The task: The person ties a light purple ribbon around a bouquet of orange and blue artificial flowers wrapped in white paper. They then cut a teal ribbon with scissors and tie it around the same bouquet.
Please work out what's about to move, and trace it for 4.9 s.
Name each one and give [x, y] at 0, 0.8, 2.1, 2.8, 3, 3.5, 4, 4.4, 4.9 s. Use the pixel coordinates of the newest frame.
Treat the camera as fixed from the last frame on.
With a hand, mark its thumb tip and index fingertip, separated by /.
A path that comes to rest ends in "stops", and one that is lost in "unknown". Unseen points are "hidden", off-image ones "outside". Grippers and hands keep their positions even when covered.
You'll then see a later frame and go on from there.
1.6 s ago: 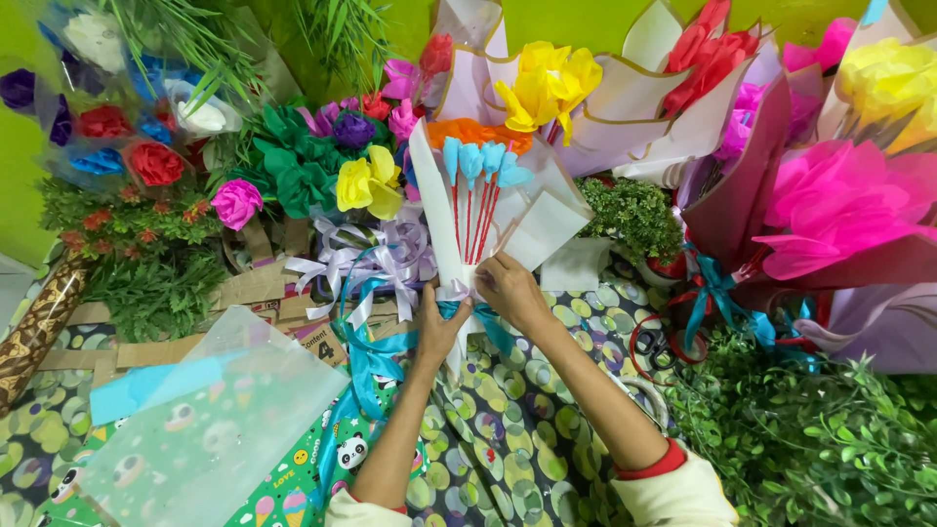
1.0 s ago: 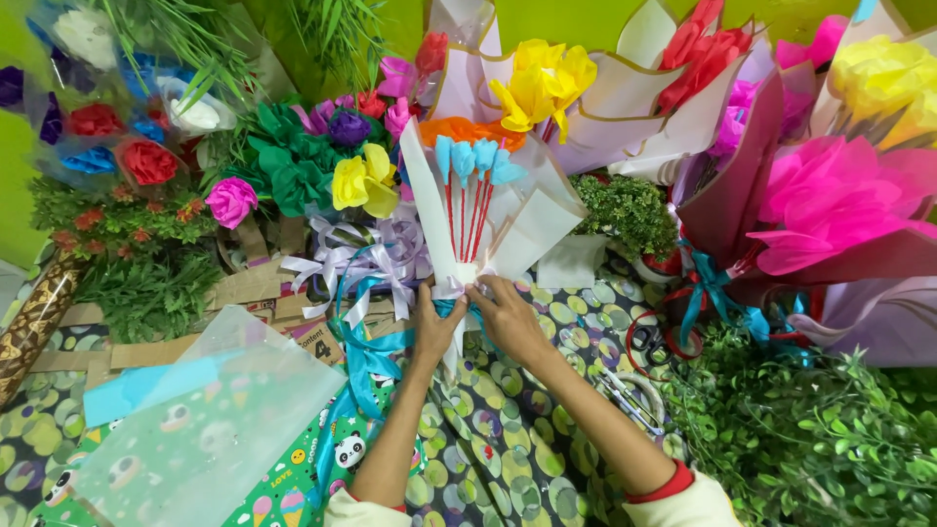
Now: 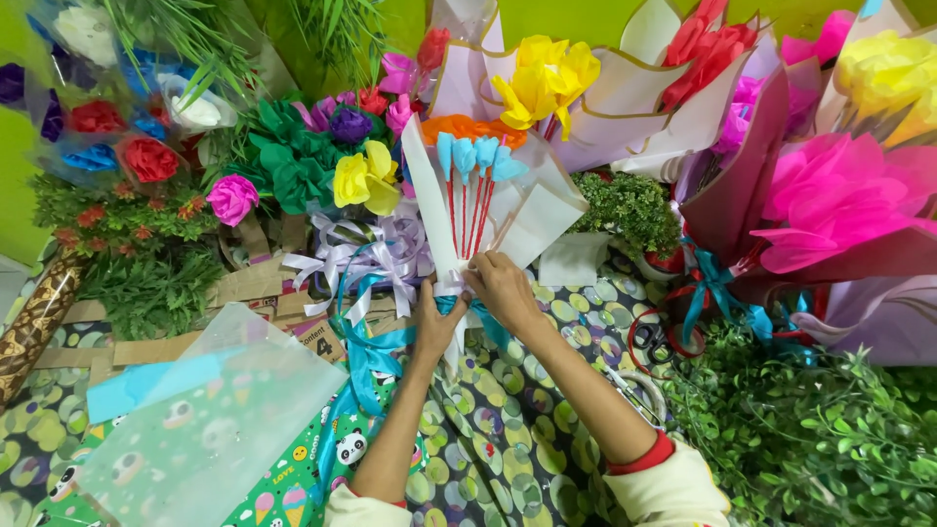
orange and blue flower bouquet in white paper: [474, 217] [480, 217] [483, 221] [482, 223] [481, 224] [481, 223] [505, 212] [559, 128] [546, 139]
left hand: [468, 291]/[445, 272] [454, 276]/[448, 281] [418, 290]/[417, 292] [471, 326]/[449, 296] [470, 327]/[446, 296] [435, 306]/[418, 296] [501, 338]/[465, 292] [507, 243]/[460, 193] [501, 162]/[458, 121]
right hand: [469, 275]/[471, 268] [491, 277]/[493, 281] [521, 296]/[534, 293] [506, 327]/[496, 320] [489, 318]/[489, 319] [501, 307]/[513, 298] [492, 335]/[516, 297] [547, 279]/[568, 238] [537, 279]/[563, 233]

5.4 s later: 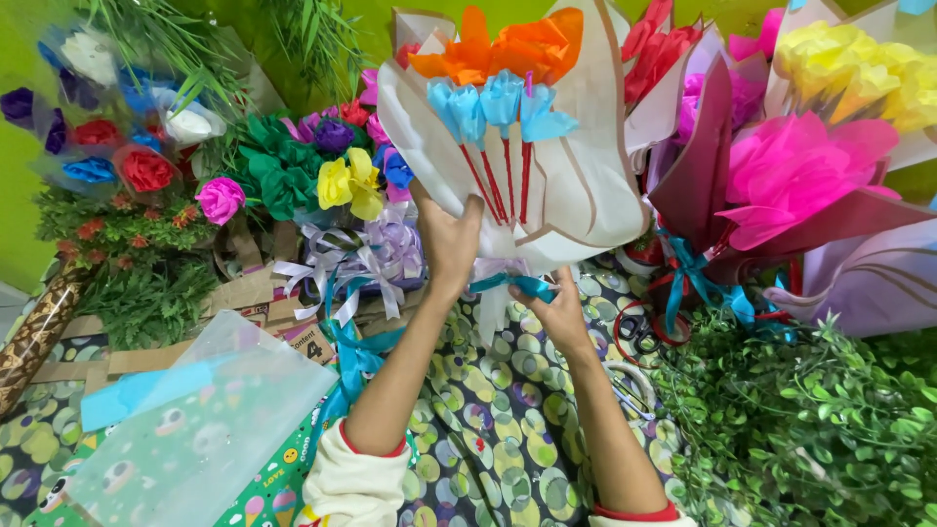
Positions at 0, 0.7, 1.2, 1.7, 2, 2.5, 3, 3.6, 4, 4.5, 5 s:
orange and blue flower bouquet in white paper: [508, 168] [527, 177] [531, 182] [528, 218] [541, 220] [502, 233] [523, 261] [519, 265] [506, 265] [506, 265] [482, 274]
bunch of light purple ribbon: [362, 261] [362, 261] [362, 261] [362, 261] [362, 261] [362, 261] [362, 261] [361, 266] [362, 260] [362, 270] [371, 277]
left hand: [478, 203]/[432, 165] [417, 131]/[408, 113] [428, 150]/[409, 106] [405, 110]/[406, 102] [439, 192]/[429, 180] [517, 324]/[488, 289] [508, 336]/[487, 314] [428, 284]/[425, 274] [387, 275]/[387, 265] [388, 296]/[379, 281] [445, 324]/[455, 301]
right hand: [513, 293]/[539, 254] [539, 299]/[555, 265] [544, 289]/[563, 256] [531, 334]/[543, 309] [523, 331]/[533, 326] [506, 349]/[511, 337] [533, 325]/[555, 316] [577, 314]/[596, 295] [611, 318]/[625, 299] [587, 329]/[598, 307] [464, 353]/[515, 311]

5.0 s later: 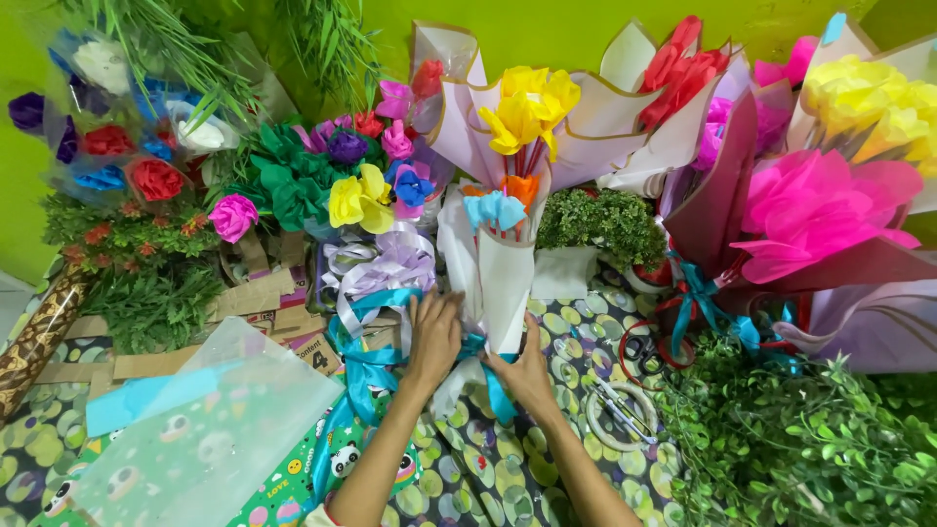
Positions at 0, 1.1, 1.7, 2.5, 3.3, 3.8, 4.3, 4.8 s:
orange and blue flower bouquet in white paper: [501, 271] [525, 240] [541, 235] [516, 228] [497, 245] [481, 235] [507, 241] [458, 176]
small white paper square: [562, 272] hidden hidden hidden hidden hidden hidden [470, 343]
left hand: [454, 317]/[465, 295] [485, 310]/[463, 269] [474, 280]/[479, 267] [452, 303]/[443, 281] [495, 335]/[458, 288] [471, 341]/[439, 299] [487, 337]/[442, 301] [484, 300]/[415, 249]
right hand: [475, 349]/[527, 308] [531, 285]/[535, 294] [531, 300]/[532, 287] [583, 344]/[581, 333] [567, 354]/[561, 347] [593, 342]/[588, 334] [572, 286]/[570, 279] [497, 358]/[483, 347]

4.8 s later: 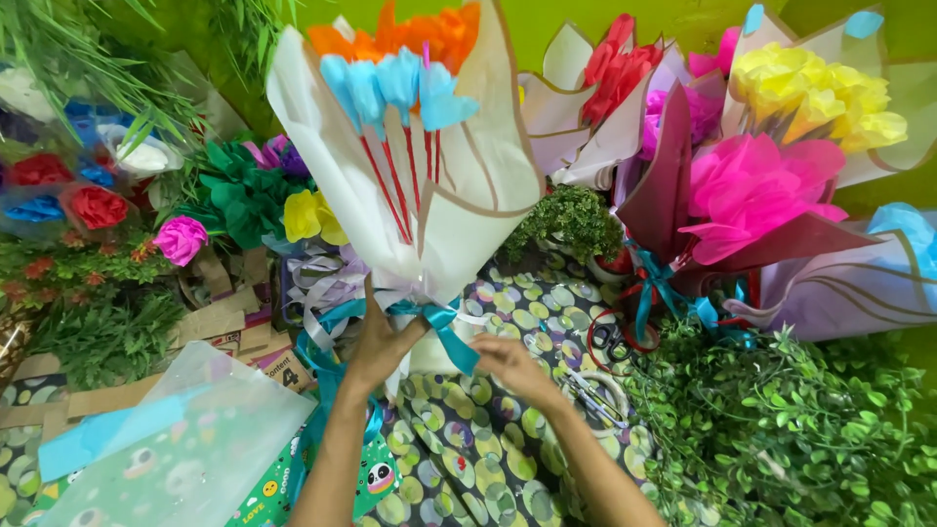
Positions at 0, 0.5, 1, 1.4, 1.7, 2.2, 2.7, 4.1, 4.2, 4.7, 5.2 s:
orange and blue flower bouquet in white paper: [410, 183] [479, 215] [575, 263] [569, 263] [561, 266] stops
small white paper square: [439, 350] [316, 374] stops
bunch of light purple ribbon: [331, 284] [331, 284] [331, 284] [331, 284] [331, 284] [353, 265] [346, 266] [354, 256] stops
long teal ribbon: [322, 366] [322, 366] [322, 366] [322, 366] [331, 312] [311, 306] [308, 313] stops
left hand: [446, 306]/[376, 260] [467, 333]/[409, 291] [530, 354]/[504, 305] [455, 313]/[443, 295] [387, 325]/[385, 313] [358, 299]/[359, 284] [393, 283]/[365, 266] [375, 277]/[367, 257] [365, 273]/[365, 257] [353, 267]/[341, 244] [361, 274]/[345, 257]
right hand: [470, 362]/[455, 353] [495, 362]/[484, 315] [551, 318]/[575, 307] [531, 325]/[571, 307] [568, 344]/[606, 304] [603, 348]/[631, 312] [597, 348]/[607, 323] [598, 347]/[600, 337] [602, 347]/[601, 333] [602, 347]/[602, 337] [597, 352]/[593, 342]

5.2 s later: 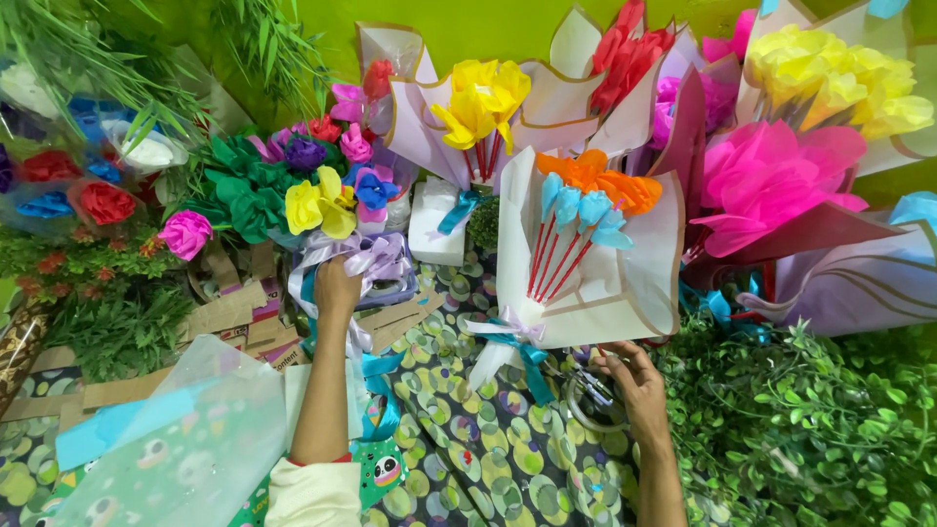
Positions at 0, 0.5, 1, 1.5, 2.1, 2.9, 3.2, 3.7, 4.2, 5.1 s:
short teal ribbon piece: hidden hidden hidden hidden [370, 379] [370, 379] [370, 379] [381, 375] [305, 297] [375, 309]
small black scissors: [590, 385] [599, 384] [599, 393] [531, 421] [558, 387] [586, 357] [591, 358] [572, 369] [577, 369] [583, 392]
small white paper square: [299, 400] [299, 400] [299, 400] [299, 400] [320, 440] [281, 432] stops
bunch of light purple ribbon: [360, 261] [354, 270] [347, 284] [350, 275] stops
left hand: [368, 275]/[353, 258] [378, 282]/[386, 278] [349, 302]/[353, 314] [377, 323]/[355, 304] [338, 378]/[347, 381] [346, 346]/[341, 376] [365, 388]/[373, 343] [367, 380]/[371, 356] [327, 286]/[333, 305] [386, 303]/[380, 300]
right hand: [610, 357]/[606, 346] [592, 383]/[594, 360] [596, 406]/[596, 400] [531, 424]/[523, 424] [536, 383]/[533, 362] [567, 346]/[568, 322] [574, 345]/[573, 323] [552, 358]/[547, 336] [564, 360]/[556, 345] [557, 394]/[552, 387]

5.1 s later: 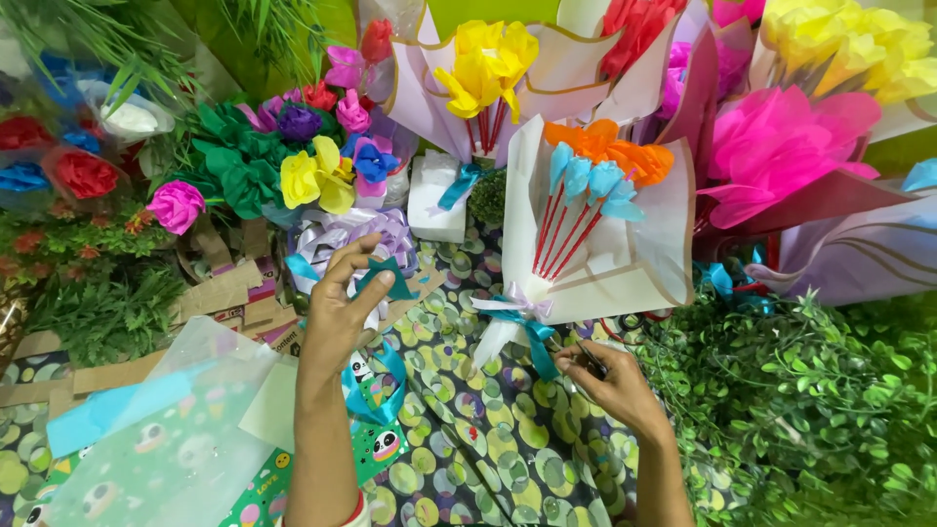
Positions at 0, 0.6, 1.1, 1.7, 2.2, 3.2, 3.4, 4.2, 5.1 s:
short teal ribbon piece: [378, 280] [510, 320] [550, 329] [535, 322] [538, 307] [536, 323] stops
small black scissors: [589, 360] [569, 327] [641, 324] [587, 332] [613, 310] [608, 323] [598, 331] [612, 312] [606, 323]
left hand: [387, 275]/[381, 273] [502, 313]/[504, 307] [530, 348]/[535, 343] [516, 323]/[507, 323] [515, 317]/[526, 306] [528, 327]/[537, 302] [525, 323]/[533, 301] [520, 320]/[523, 318] [520, 317]/[519, 335]
right hand: [559, 365]/[553, 358] [523, 329]/[513, 296] [591, 318]/[575, 310] [543, 328]/[570, 354] [551, 312]/[570, 312] [567, 311]/[546, 289] [562, 335]/[527, 300] [556, 323]/[554, 319] [543, 330]/[554, 326]

